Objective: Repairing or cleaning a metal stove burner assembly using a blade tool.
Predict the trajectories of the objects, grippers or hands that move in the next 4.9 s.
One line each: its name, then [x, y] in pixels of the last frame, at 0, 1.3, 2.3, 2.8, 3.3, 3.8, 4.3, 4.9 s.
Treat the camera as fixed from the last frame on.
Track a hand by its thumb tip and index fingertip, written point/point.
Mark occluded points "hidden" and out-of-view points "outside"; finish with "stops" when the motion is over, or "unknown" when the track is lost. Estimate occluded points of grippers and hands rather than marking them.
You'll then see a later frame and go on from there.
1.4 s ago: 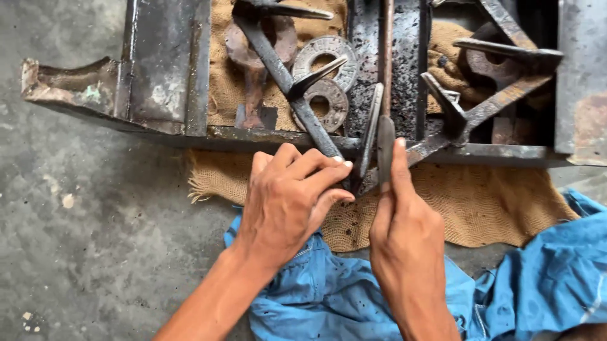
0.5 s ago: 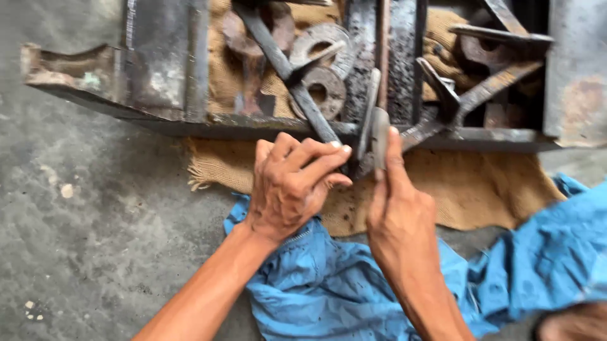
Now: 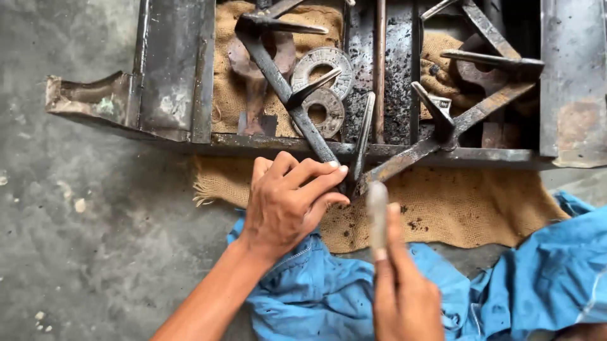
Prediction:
steel knife with dark handle: [377, 225] [382, 180] [377, 151] [379, 164] [384, 182] [404, 176] [376, 157] [368, 193]
right hand: [381, 254]/[396, 203] [379, 208]/[398, 160] [380, 177]/[390, 127] [381, 186]/[389, 141] [381, 214]/[394, 166] [398, 208]/[416, 159] [376, 186]/[390, 139] [372, 222]/[389, 172]

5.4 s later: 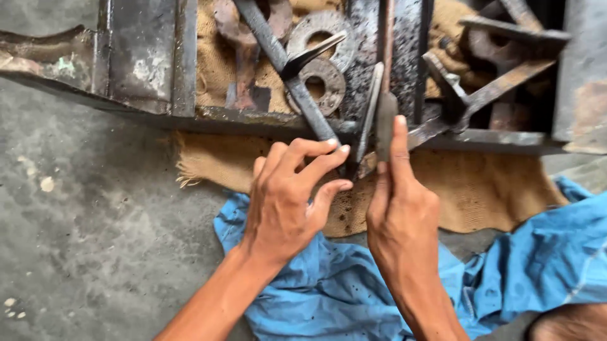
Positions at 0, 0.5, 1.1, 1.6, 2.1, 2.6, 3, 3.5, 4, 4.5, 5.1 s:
steel knife with dark handle: [385, 137] [379, 147] [403, 210] [356, 206] [370, 181] [392, 189] [410, 140] [392, 129] [385, 198] [357, 211] [360, 210]
left hand: [346, 186]/[345, 150] [345, 185]/[344, 149] [344, 182]/[348, 141] [332, 165]/[347, 138] [336, 166]/[350, 142] [327, 169]/[343, 146] [328, 167]/[340, 147] [326, 166]/[337, 144] [328, 166]/[338, 144] [327, 167]/[337, 146] [344, 172]/[337, 145]
right hand: [382, 168]/[401, 116] [373, 182]/[393, 131] [402, 237]/[421, 180] [353, 239]/[374, 186] [366, 240]/[386, 187] [375, 215]/[385, 178] [414, 160]/[406, 124] [394, 152]/[391, 111] [378, 234]/[392, 196] [355, 233]/[359, 196] [368, 226]/[365, 195]

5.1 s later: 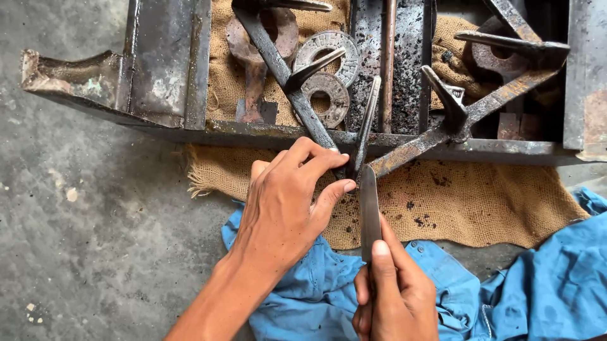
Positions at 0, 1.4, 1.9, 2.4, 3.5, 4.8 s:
steel knife with dark handle: [370, 227] [425, 203] [408, 187] [404, 205] [408, 180] [378, 205]
left hand: [349, 187]/[343, 161] [311, 182]/[300, 152] [340, 187]/[344, 149] [343, 210]/[340, 165] [349, 191]/[341, 141] [349, 189]/[344, 142]
right hand: [378, 243]/[376, 211] [412, 227]/[425, 197] [417, 207]/[410, 171] [409, 223]/[406, 181] [423, 206]/[408, 152] [390, 236]/[384, 189]

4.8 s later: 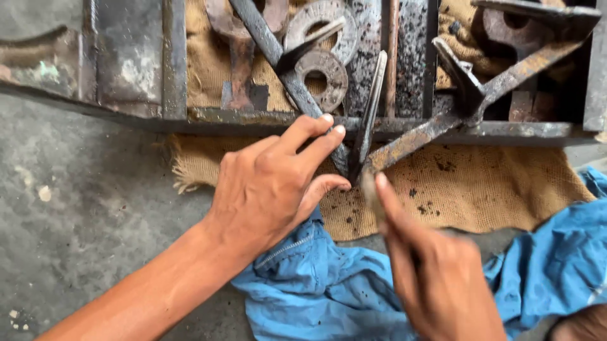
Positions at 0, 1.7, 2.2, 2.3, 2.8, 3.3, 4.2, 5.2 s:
steel knife with dark handle: [374, 199] hidden [393, 244] [387, 252] [359, 228] [379, 201] [431, 207] hidden
left hand: [343, 184]/[336, 129] [344, 186]/[337, 121] [343, 184]/[335, 122] [340, 189]/[331, 125] [340, 184]/[332, 117] [338, 181]/[331, 110] [344, 192]/[336, 132] [330, 185]/[316, 125]
right hand: [388, 232]/[381, 180] [550, 263]/[527, 248] [425, 260]/[391, 217] [405, 259]/[378, 210] [367, 241]/[360, 206] [371, 236]/[387, 194] [404, 213]/[421, 167] unknown

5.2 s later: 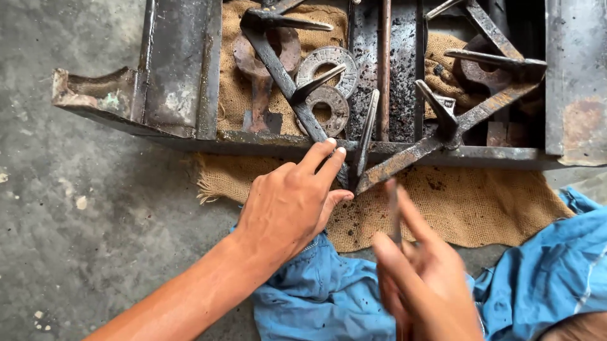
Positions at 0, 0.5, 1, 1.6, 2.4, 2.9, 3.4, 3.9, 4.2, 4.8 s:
steel knife with dark handle: hidden hidden [547, 253] [376, 201] [393, 250] [390, 252] [388, 249] [379, 242] [358, 216] [381, 243]
left hand: [347, 196]/[338, 150] [351, 196]/[339, 148] [351, 207]/[340, 159] [352, 200]/[343, 153] [353, 202]/[348, 154] [354, 203]/[349, 155] [355, 202]/[355, 161] stops

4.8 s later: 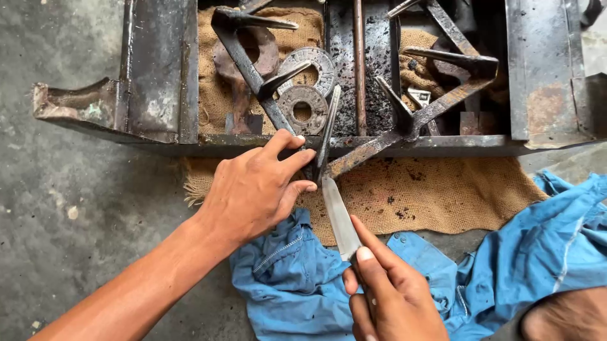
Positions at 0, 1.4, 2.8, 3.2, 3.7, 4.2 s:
steel knife with dark handle: [344, 232] [345, 242] [339, 242] [324, 217] [363, 210] [369, 165]
right hand: [360, 258]/[352, 225] [357, 267]/[353, 231] [349, 270]/[348, 233] [328, 277]/[332, 232] [371, 261]/[377, 216] [376, 217]/[379, 170]

